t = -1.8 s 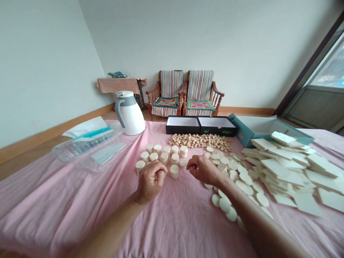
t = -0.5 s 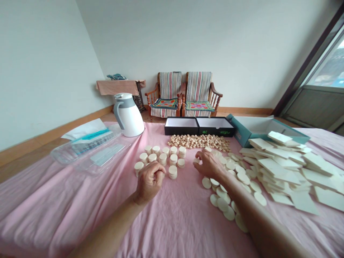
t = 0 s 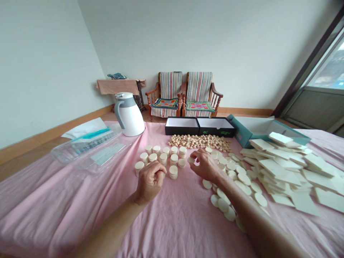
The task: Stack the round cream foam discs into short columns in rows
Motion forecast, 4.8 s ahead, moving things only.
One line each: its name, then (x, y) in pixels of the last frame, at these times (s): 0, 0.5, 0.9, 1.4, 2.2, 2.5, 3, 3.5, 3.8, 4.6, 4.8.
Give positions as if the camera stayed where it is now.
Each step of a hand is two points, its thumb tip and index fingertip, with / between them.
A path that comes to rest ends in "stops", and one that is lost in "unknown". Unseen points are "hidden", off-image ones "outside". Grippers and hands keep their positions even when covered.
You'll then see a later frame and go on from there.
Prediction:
round cream foam disc: (191, 161) (182, 161) (182, 161) (182, 161) hidden hidden hidden hidden hidden hidden hidden
round cream foam disc: hidden hidden (207, 154) (197, 155) (182, 160) (182, 160) hidden hidden hidden hidden hidden
right hand: (193, 164)/(192, 162) (191, 158)/(187, 155) (208, 157)/(208, 158) (199, 158)/(197, 155) (207, 167)/(204, 165) (204, 170)/(204, 169) (184, 161)/(183, 159) (208, 147)/(205, 146) (210, 154)/(207, 152) (205, 163)/(197, 159) (200, 160)/(197, 158)

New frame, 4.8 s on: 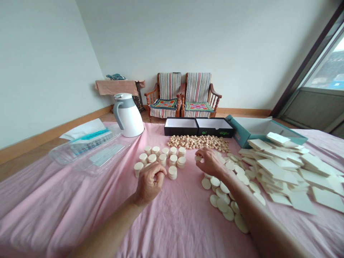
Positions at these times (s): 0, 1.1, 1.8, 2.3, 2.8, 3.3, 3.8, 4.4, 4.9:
round cream foam disc: (198, 158) (181, 159) stops
round cream foam disc: hidden hidden hidden hidden hidden hidden hidden (199, 159) (190, 156)
right hand: (199, 161)/(196, 158) (178, 163)/(181, 158) (191, 165)/(190, 168) (189, 168)/(186, 170) (201, 159)/(195, 159) (210, 159)/(208, 159) (200, 157)/(199, 160) (199, 160)/(198, 161) (195, 149)/(193, 150)

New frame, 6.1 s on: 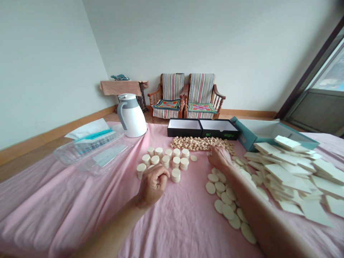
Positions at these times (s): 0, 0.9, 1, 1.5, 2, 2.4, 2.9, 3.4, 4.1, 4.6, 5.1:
round cream foam disc: (209, 153) (200, 155) (196, 156) (193, 158) (193, 158) (193, 158) (193, 158) hidden hidden hidden hidden
round cream foam disc: hidden hidden hidden hidden (214, 158) (212, 158) (206, 158) (194, 157) (193, 157) hidden hidden
round cream foam disc: hidden hidden hidden hidden hidden hidden hidden hidden (208, 166) (195, 156) (193, 156)
right hand: (210, 154)/(210, 152) (202, 158)/(199, 155) (199, 159)/(194, 154) (195, 161)/(190, 153) (219, 156)/(214, 155) (215, 160)/(211, 158) (208, 160)/(205, 157) (198, 160)/(191, 153) (210, 168)/(206, 164) (196, 156)/(195, 156) (205, 165)/(206, 166)

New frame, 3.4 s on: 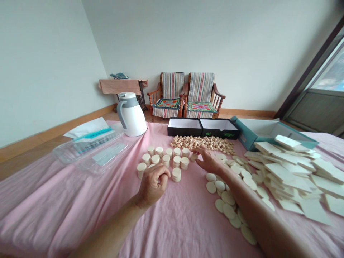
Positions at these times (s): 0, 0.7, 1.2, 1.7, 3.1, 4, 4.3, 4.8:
round cream foam disc: hidden (208, 165) (195, 155) (193, 155) hidden hidden hidden hidden
right hand: (199, 159)/(192, 153) (211, 167)/(206, 164) (196, 155)/(195, 156) (206, 164)/(206, 165) (192, 155)/(196, 155) (194, 157)/(196, 156) (194, 159)/(196, 155) (198, 160)/(196, 155)

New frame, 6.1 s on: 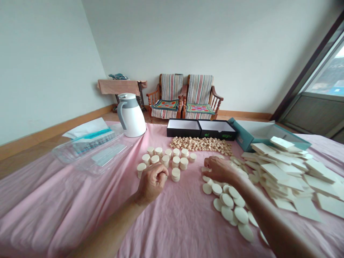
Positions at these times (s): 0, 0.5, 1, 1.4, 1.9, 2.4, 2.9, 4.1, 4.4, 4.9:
round cream foam disc: (205, 169) (202, 167) (195, 156) (194, 155) (194, 155) (194, 155) hidden hidden hidden hidden
round cream foam disc: (207, 178) (207, 178) (207, 178) (207, 178) (205, 176) (203, 173) (194, 153) hidden hidden hidden
right hand: (205, 170)/(207, 168) (204, 170)/(200, 164) (197, 155)/(196, 155) (202, 158)/(200, 158) (210, 180)/(200, 177) (206, 176)/(201, 173) (197, 155)/(194, 153) (198, 154)/(196, 152) (204, 153)/(201, 151) (220, 172)/(215, 169)

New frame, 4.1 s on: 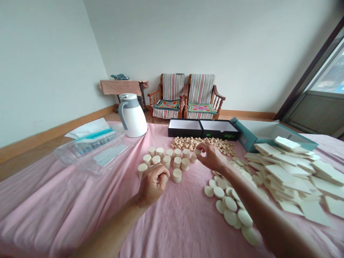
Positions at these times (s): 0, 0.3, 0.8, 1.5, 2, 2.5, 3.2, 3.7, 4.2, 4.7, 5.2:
round cream foam disc: hidden hidden (217, 171) (197, 171) (194, 167) (194, 168) hidden hidden hidden hidden hidden
round cream foam disc: (209, 191) (209, 191) (209, 191) (209, 191) (209, 191) (209, 190) (193, 166) (193, 168) stops
right hand: (200, 155)/(197, 153) (205, 153)/(202, 151) (222, 173)/(217, 170) (201, 174)/(197, 170) (197, 169)/(200, 168) (213, 194)/(206, 188) (200, 172)/(192, 164) (195, 171)/(190, 164) (194, 170)/(194, 164) (198, 173)/(193, 166) (217, 165)/(208, 162)

